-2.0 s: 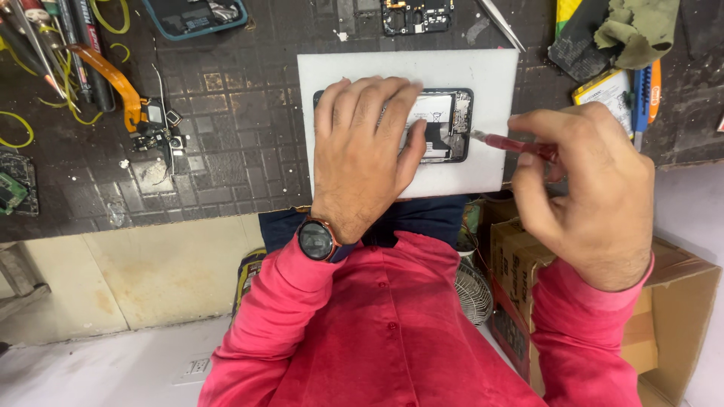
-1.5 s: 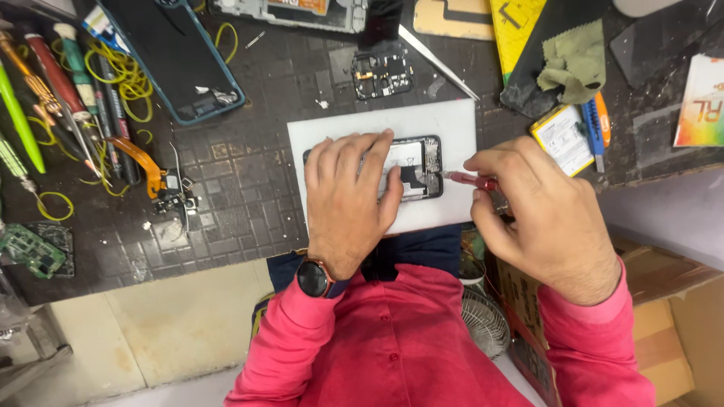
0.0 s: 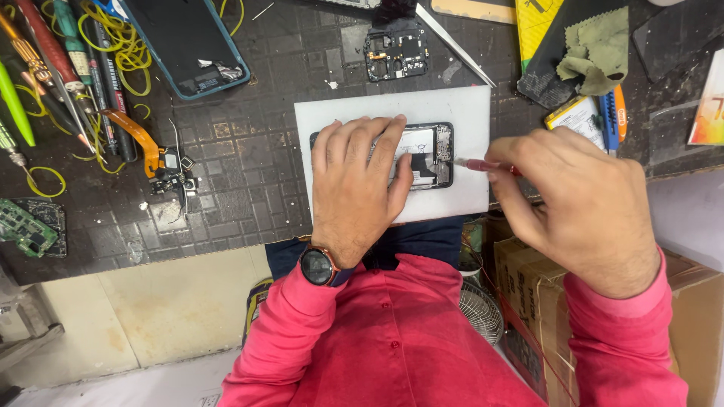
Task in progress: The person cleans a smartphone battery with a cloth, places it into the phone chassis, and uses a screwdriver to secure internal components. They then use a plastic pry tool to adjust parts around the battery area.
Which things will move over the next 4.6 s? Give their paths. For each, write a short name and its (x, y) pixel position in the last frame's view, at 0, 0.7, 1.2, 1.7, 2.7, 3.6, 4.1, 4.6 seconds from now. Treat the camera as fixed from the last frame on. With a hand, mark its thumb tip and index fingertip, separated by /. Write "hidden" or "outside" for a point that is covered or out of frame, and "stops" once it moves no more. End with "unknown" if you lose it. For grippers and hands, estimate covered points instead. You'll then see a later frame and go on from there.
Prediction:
red precision screwdriver: (489, 166) (497, 162) (541, 141) (516, 151) (476, 160) (483, 151) (475, 150) (469, 152)
left hand: (405, 157)/(399, 117) (423, 175)/(418, 163) (351, 111)/(340, 108) (322, 63)/(319, 58) (406, 177)/(404, 153) stops
right hand: (495, 167)/(497, 153) (502, 164)/(519, 147) (541, 140)/(588, 121) (488, 147)/(565, 130) (464, 155)/(488, 134) (483, 149)/(497, 144) (484, 160)/(484, 145) (485, 152)/(481, 141)

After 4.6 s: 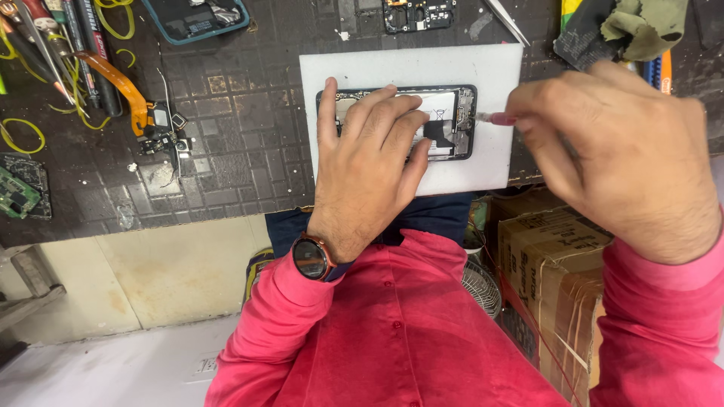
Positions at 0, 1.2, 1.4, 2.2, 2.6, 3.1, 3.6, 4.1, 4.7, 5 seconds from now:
red precision screwdriver: (503, 119) (510, 118) (521, 115) (522, 115) (554, 124) (579, 101) (556, 99) (538, 97) (537, 91) (541, 92)
left hand: (424, 146)/(419, 119) (424, 147)/(421, 114) (425, 146)/(422, 116) (425, 143)/(420, 116) (456, 147)/(447, 105) (395, 84)/(394, 71) (348, 35)/(355, 12) (359, 33)/(365, 11) (372, 62)/(366, 20) (402, 120)/(393, 79)
right hand: (522, 119)/(520, 106) (520, 120)/(526, 88) (529, 129)/(513, 94) (527, 121)/(527, 82) (553, 127)/(581, 105) (585, 89)/(660, 76) (554, 90)/(621, 76) (525, 87)/(581, 59) (517, 83)/(553, 56) (532, 94)/(570, 66)

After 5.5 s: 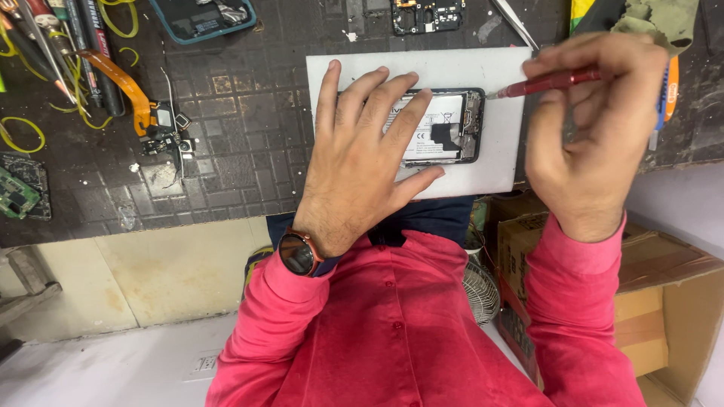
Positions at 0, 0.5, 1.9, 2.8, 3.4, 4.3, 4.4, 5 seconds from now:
red precision screwdriver: (549, 83) (546, 98) (527, 93) (502, 100) (483, 106) (618, 86) (633, 84) (562, 93)
right hand: (549, 87)/(575, 55) (527, 101)/(577, 76) (532, 84)/(548, 67) (482, 101)/(491, 95) (480, 106)/(492, 102) (660, 45)/(634, 71) (659, 54)/(646, 71) (524, 89)/(621, 77)

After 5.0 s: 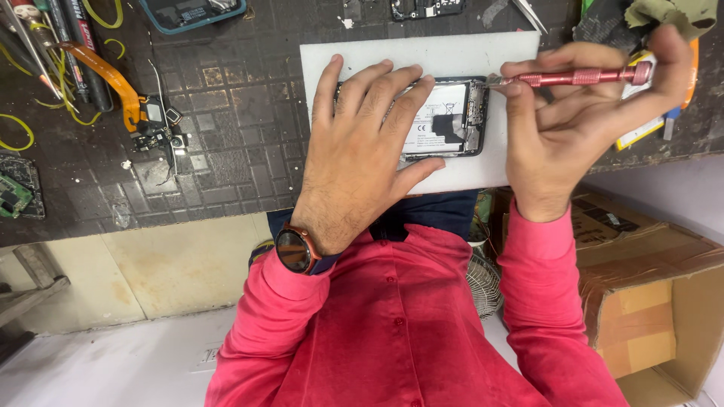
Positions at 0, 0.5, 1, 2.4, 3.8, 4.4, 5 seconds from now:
red precision screwdriver: (571, 78) (566, 77) (517, 75) (522, 75) (534, 76) (554, 76) (577, 90)
left hand: (439, 164)/(425, 77) (438, 164)/(425, 77) (434, 164)/(423, 78) (435, 166)/(422, 76) (433, 168)/(421, 80) (434, 168)/(420, 81) (449, 124)/(448, 116)
right hand: (530, 74)/(636, 59) (513, 70)/(629, 52) (504, 71)/(534, 47) (556, 62)/(565, 62) (524, 84)/(539, 59) (559, 86)/(588, 48) (597, 88)/(646, 60)

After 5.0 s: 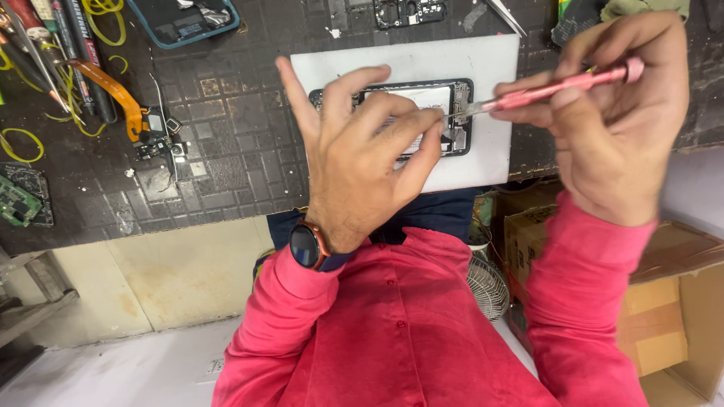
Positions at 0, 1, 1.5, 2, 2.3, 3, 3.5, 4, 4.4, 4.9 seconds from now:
red precision screwdriver: (554, 89) (554, 85) (550, 86) (524, 80) (504, 70) (521, 63) (522, 65) (513, 73) (526, 54) (501, 69)
left hand: (435, 126)/(433, 119) (346, 24)/outside (348, 22)/outside (441, 163)/(407, 82) (432, 165)/(413, 78) (430, 166)/(416, 77) stops
right hand: (572, 87)/(616, 58) (533, 74)/(632, 65) (532, 79)/(619, 65) (498, 81)/(540, 49) (501, 71)/(511, 31) (542, 55)/(534, 21) (544, 73)/(538, 62) (524, 80)/(524, 64) (518, 65)/(519, 50) (472, 84)/(481, 67)

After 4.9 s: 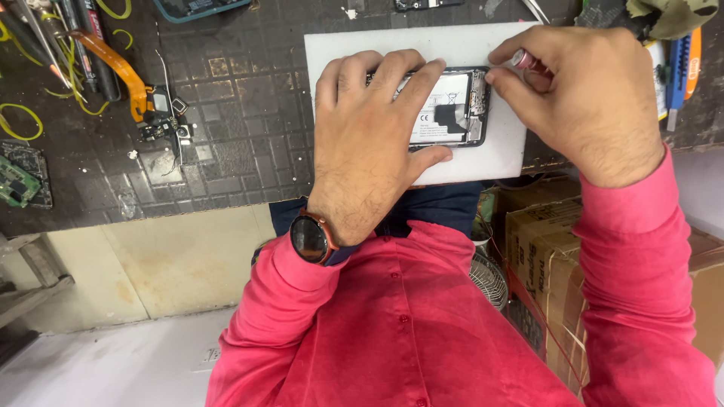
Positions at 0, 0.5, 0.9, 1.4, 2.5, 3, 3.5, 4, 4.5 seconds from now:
red precision screwdriver: (521, 60) (505, 74) (521, 58) (511, 71) (490, 87) (480, 87) (541, 65) (613, 40) (574, 136)
right hand: (491, 75)/(500, 58) (496, 70)/(503, 69) (493, 66)/(503, 59) (494, 76)/(505, 69) (491, 81)/(517, 83) (483, 82)/(512, 76) (612, 30)/(623, 34) (651, 35)/(647, 27) (517, 133)/(659, 113)

